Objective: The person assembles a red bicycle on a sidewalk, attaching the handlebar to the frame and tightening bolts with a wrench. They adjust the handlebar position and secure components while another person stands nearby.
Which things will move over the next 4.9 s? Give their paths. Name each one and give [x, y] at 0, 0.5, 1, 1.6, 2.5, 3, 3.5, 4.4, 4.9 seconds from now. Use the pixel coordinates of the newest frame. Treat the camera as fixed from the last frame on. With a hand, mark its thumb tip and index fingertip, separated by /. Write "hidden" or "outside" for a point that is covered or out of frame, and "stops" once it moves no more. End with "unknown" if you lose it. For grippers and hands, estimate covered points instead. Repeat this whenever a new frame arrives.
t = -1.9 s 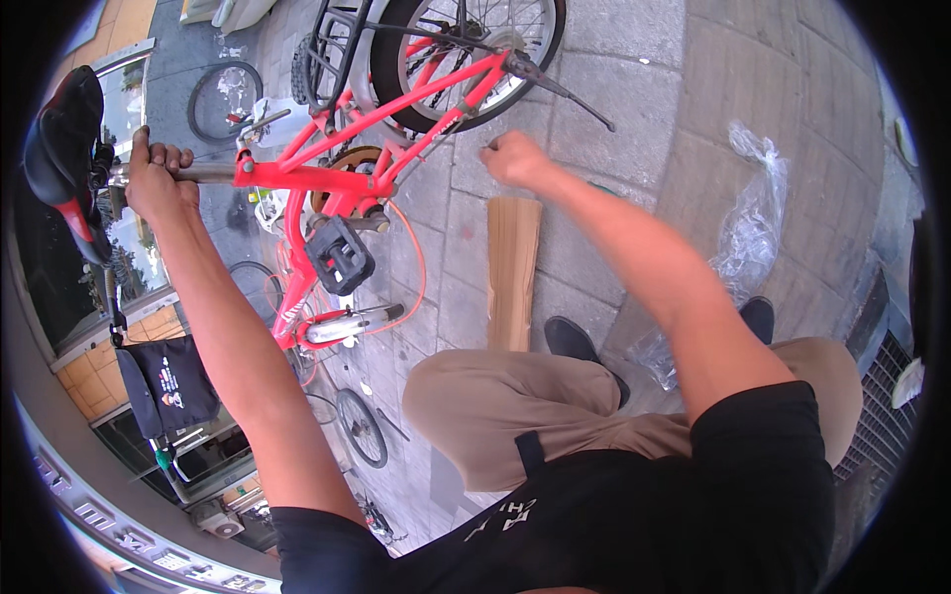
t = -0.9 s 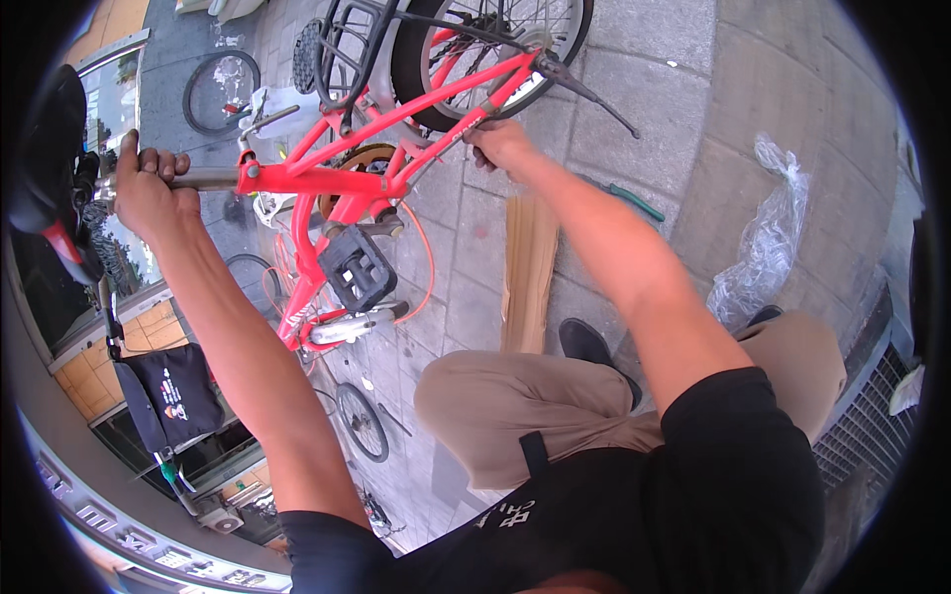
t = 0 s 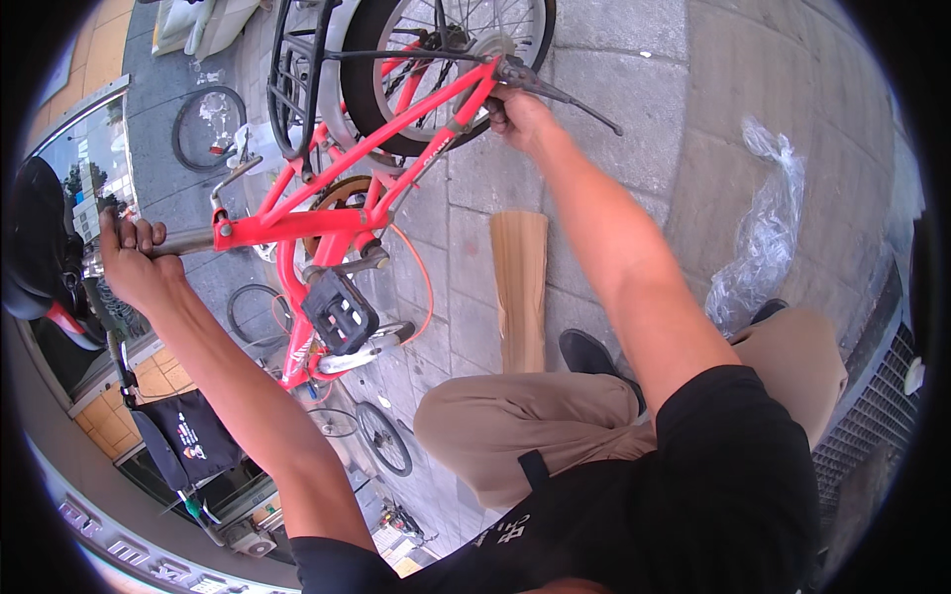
red folding bicycle: [305, 226] [297, 227] [299, 226] [298, 232] [251, 367] [164, 458] [223, 451] [249, 432] [254, 432]
left hand: [104, 218]/[112, 212] [106, 215]/[117, 211] [106, 211]/[114, 204] [123, 208]/[131, 202] [177, 177]/[176, 181] [254, 539]/[233, 536] [286, 529]/[289, 524] [297, 551]/[295, 544] [276, 558]/[278, 545]
right hand: [482, 87]/[487, 92] [454, 153]/[456, 165] [444, 146]/[444, 152] [450, 152]/[450, 161] [561, 105]/[555, 114] [460, 464]/[471, 469] [234, 531]/[246, 524] [239, 504]/[247, 501] [232, 507]/[237, 505]

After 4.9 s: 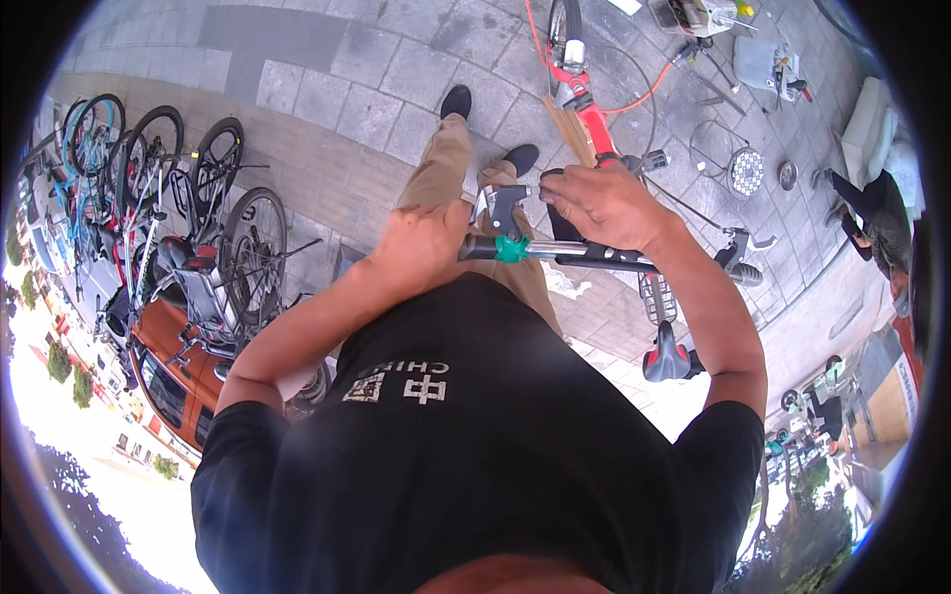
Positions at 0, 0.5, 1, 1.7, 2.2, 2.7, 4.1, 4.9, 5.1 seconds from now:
red folding bicycle: [597, 134] [605, 138] [608, 144] [602, 148] [597, 137] [607, 151] [593, 124] [603, 147] [604, 146]
gray brake cable: [651, 97] [671, 102] [661, 115] [643, 111] [629, 74] [634, 74] [567, 43] hidden hidden
left hand: [472, 252]/[459, 213] [543, 199]/[542, 174] [519, 211]/[533, 190] [517, 217]/[532, 189] [501, 237]/[493, 223] [523, 218]/[521, 205] [498, 226]/[499, 203] [496, 206]/[504, 188] [513, 204]/[512, 191]
right hand: [558, 206]/[549, 190] [573, 196]/[575, 180] [567, 226]/[589, 219] [580, 211]/[598, 195] [566, 192]/[573, 176] [580, 187]/[578, 178] [532, 183]/[525, 179] [677, 115]/[693, 99] [650, 201]/[662, 188]

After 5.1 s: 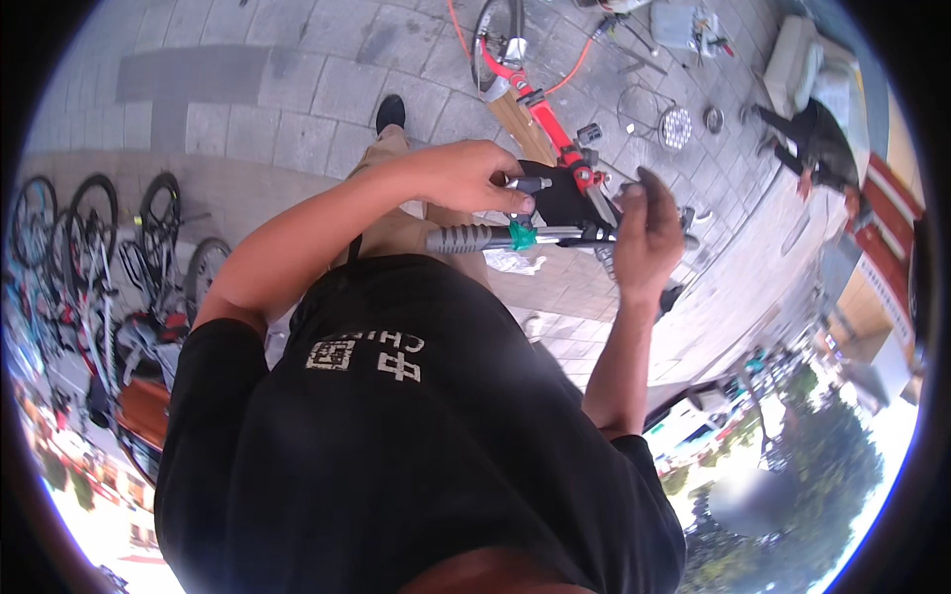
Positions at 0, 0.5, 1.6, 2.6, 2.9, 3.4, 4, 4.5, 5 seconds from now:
red folding bicycle: [556, 134] [553, 145] [570, 174] [553, 148] stops
left hand: [518, 207]/[507, 194] [505, 206]/[490, 203] [494, 158]/[493, 93] [465, 204]/[472, 159] [401, 149]/[417, 119] outside outside outside unknown
right hand: [635, 188]/[639, 174] [511, 239]/[494, 232] [463, 265]/[456, 257] [450, 275]/[446, 272] [413, 270]/[406, 269] [377, 214]/[373, 213] [452, 77]/[447, 81] [442, 48]/[436, 56] [331, 121]/[316, 123]

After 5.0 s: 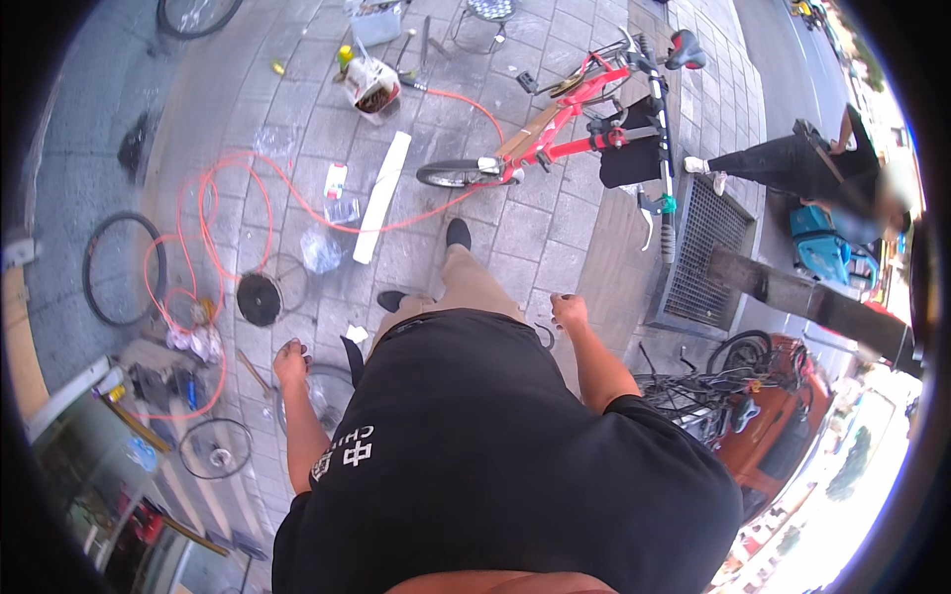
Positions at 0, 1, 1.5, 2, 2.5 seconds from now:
left hand: [294, 340]/[298, 341] [328, 311]/[330, 321] [318, 268]/[316, 275] [278, 208]/[275, 213] [416, 170]/[427, 156]
right hand: [555, 297]/[554, 308] [553, 245]/[552, 255] [556, 248]/[555, 257] [516, 222]/[520, 229] [413, 111]/[424, 129]

